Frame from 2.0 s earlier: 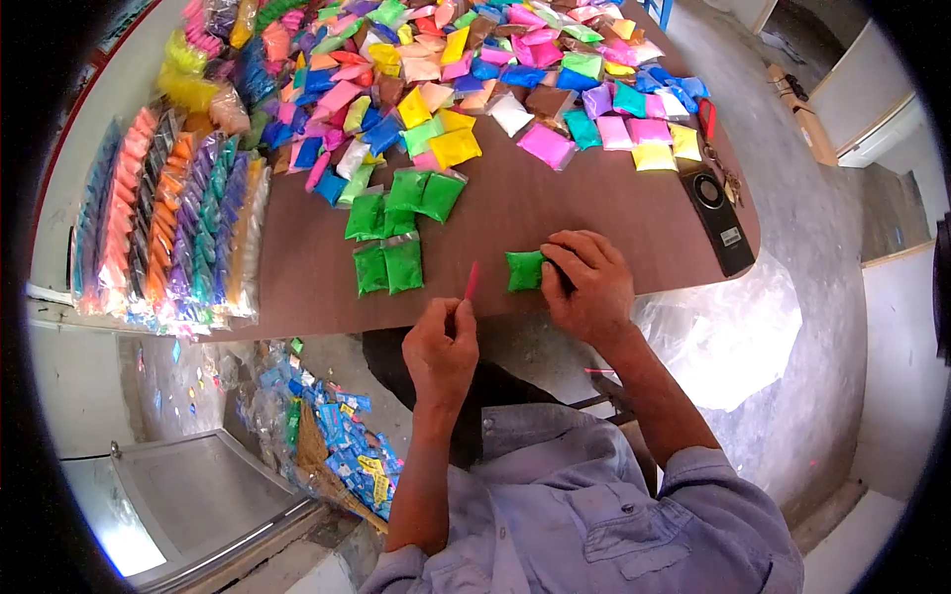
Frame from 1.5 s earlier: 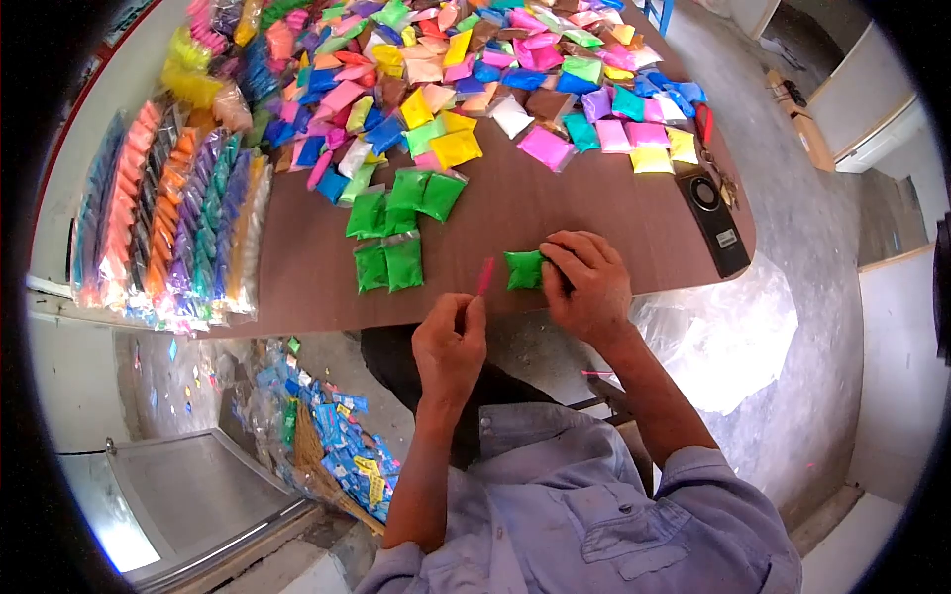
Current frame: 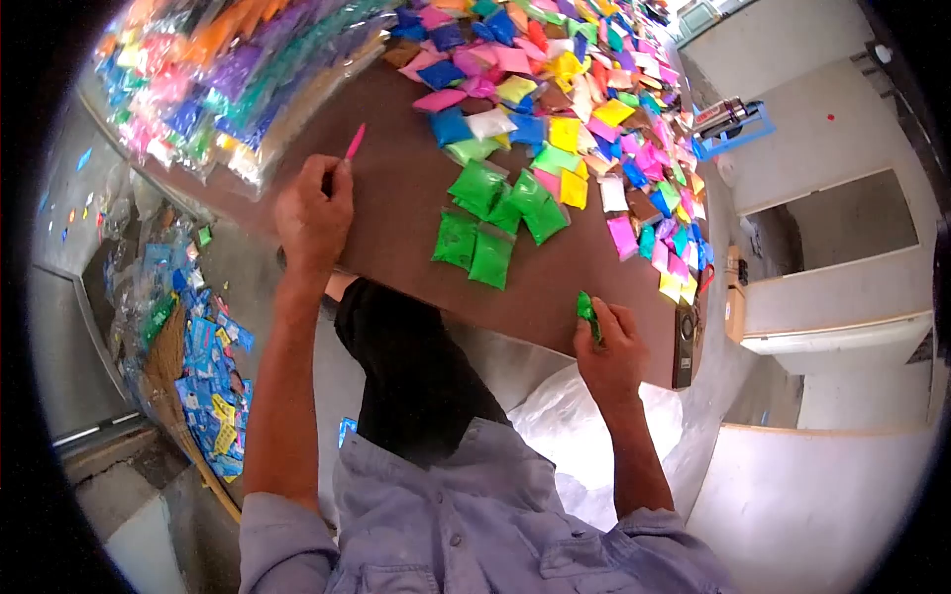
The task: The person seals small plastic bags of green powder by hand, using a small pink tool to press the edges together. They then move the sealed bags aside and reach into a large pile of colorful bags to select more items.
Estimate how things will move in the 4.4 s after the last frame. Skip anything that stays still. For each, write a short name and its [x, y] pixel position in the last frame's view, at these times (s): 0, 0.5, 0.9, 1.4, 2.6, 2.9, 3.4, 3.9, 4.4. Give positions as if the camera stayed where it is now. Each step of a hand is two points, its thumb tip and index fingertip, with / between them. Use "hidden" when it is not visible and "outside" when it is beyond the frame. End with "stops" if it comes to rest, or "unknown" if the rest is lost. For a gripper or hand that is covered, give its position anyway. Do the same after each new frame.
small green bag: [588, 315] [505, 249] hidden hidden [487, 260] stops
right hand: [584, 324]/[596, 302] [504, 264]/[499, 238] [474, 258]/[463, 234] [482, 274]/[472, 230] [639, 148]/[658, 151] [629, 117]/[650, 108] [642, 103]/[650, 92] [647, 148]/[672, 141] [636, 103]/[650, 86]

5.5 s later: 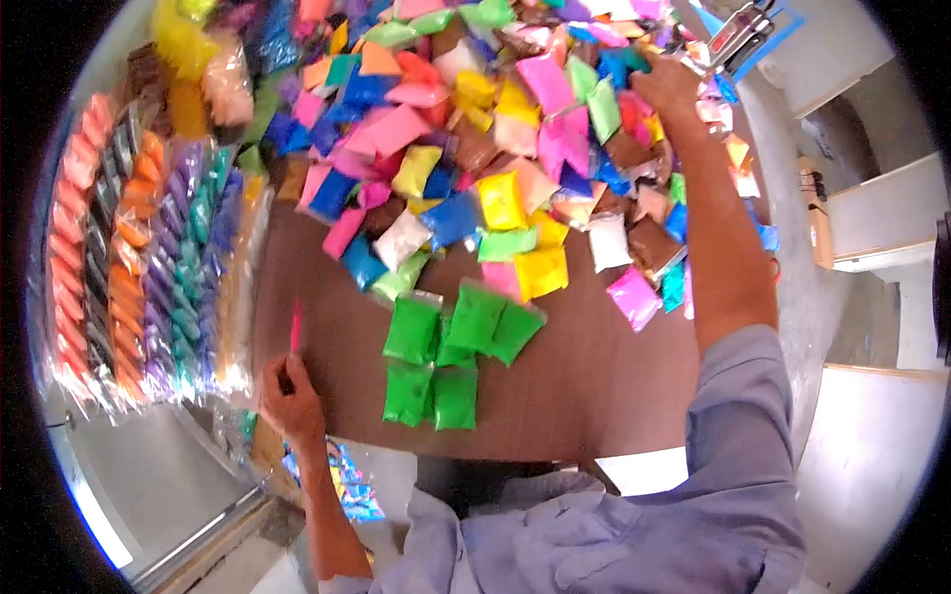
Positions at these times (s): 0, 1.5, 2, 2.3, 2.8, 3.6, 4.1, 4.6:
small green bag: hidden hidden hidden [692, 157] [664, 156] [567, 414] [560, 440] [565, 416]
left hand: [288, 356]/[286, 358] [289, 355]/[284, 355] [286, 355]/[283, 352] [287, 355]/[283, 353] [290, 358]/[288, 358] [304, 396]/[290, 394] [568, 461]/[558, 446] [561, 439]/[558, 434]
right hand: [637, 74]/[634, 46] [664, 132]/[692, 135] [676, 137]/[684, 126] [708, 125]/[703, 133] [651, 163]/[666, 138] [590, 410]/[576, 392] [575, 438]/[571, 422] [579, 431]/[574, 425]

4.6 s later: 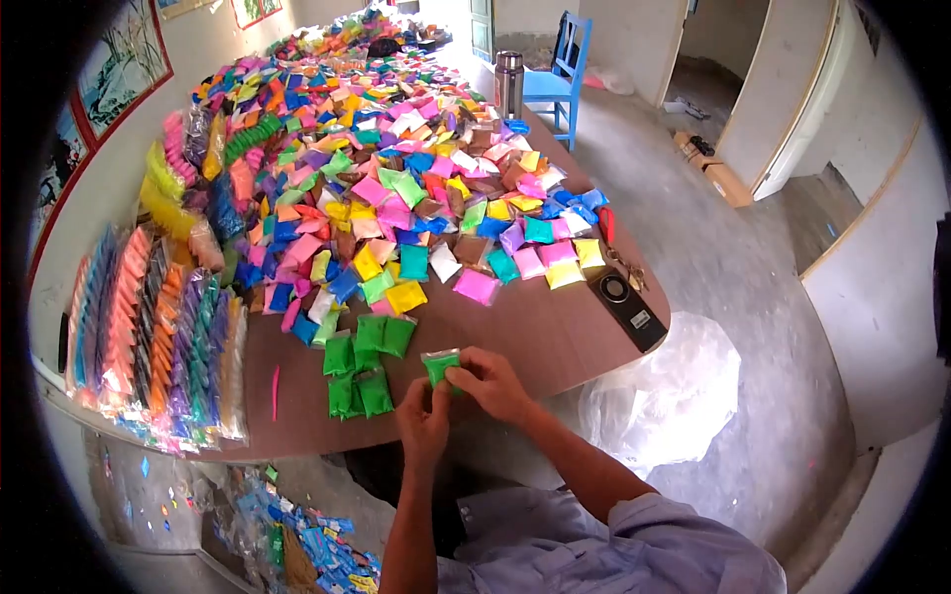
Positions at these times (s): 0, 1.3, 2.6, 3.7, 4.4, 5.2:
small green bag: [441, 368] [452, 395] [448, 374] [450, 388] [447, 393] [442, 387]
left hand: [442, 383]/[445, 386] [429, 381]/[436, 385] [442, 387]/[437, 407] [436, 381]/[437, 396] [432, 378]/[436, 387] [438, 381]/[438, 399]

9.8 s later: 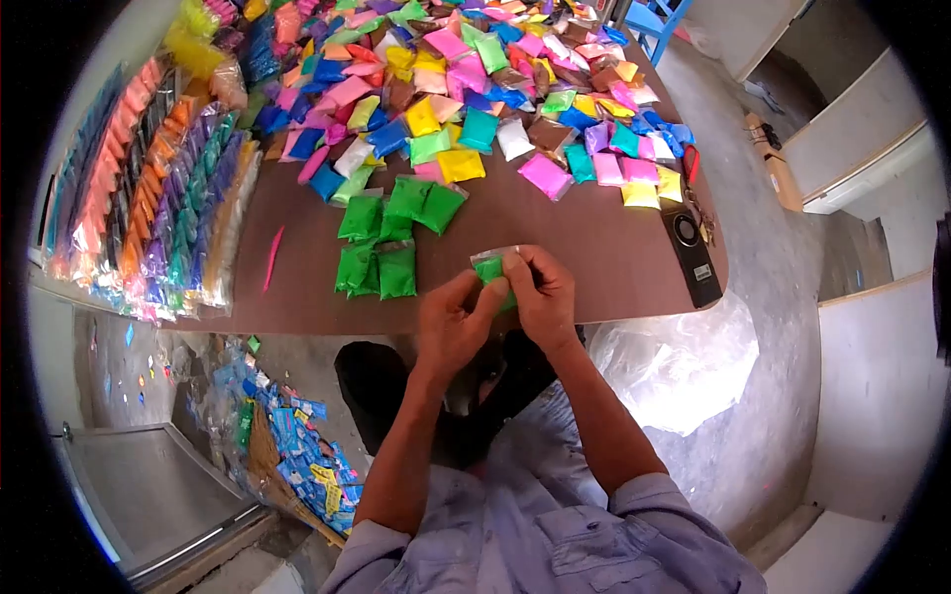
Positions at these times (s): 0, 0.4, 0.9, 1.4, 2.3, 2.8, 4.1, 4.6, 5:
small green bag: [407, 198] [407, 198] [407, 198] [407, 198] [407, 198] [407, 198] [406, 194] [388, 205] [393, 211]
left hand: [497, 286]/[494, 289] [493, 282]/[482, 304] [492, 283]/[474, 304] [492, 282]/[481, 297] [491, 283]/[480, 297] [483, 275]/[476, 296] [408, 215]/[408, 187] [394, 230]/[393, 201] [328, 219]/[313, 204]

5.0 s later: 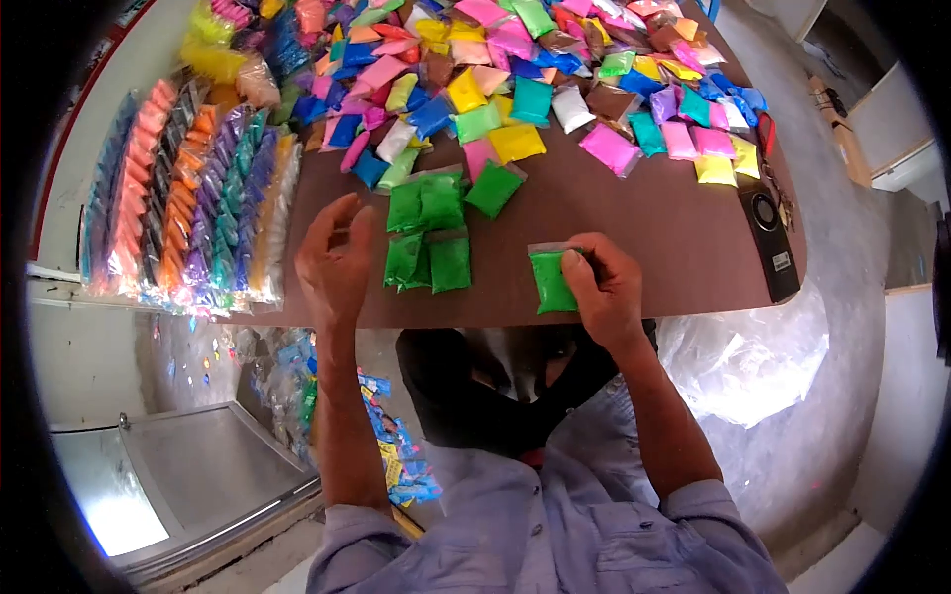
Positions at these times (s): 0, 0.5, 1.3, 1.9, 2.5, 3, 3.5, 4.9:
small green bag: [554, 278] [547, 283] [547, 289] [553, 278] [559, 265] [552, 263] [550, 279] [575, 285]
left hand: [366, 214]/[350, 199] [556, 282]/[541, 263] [534, 271]/[540, 274] [547, 276]/[544, 273] [553, 275]/[546, 296] [546, 277]/[540, 300] [535, 268]/[533, 297] [518, 311]/[510, 299]
right hand: [569, 255]/[564, 253] [563, 261]/[557, 257] [556, 260]/[557, 260] [567, 254]/[563, 254] [575, 245]/[570, 244] [568, 247]/[567, 242] [558, 260]/[559, 255] [582, 273]/[586, 247]

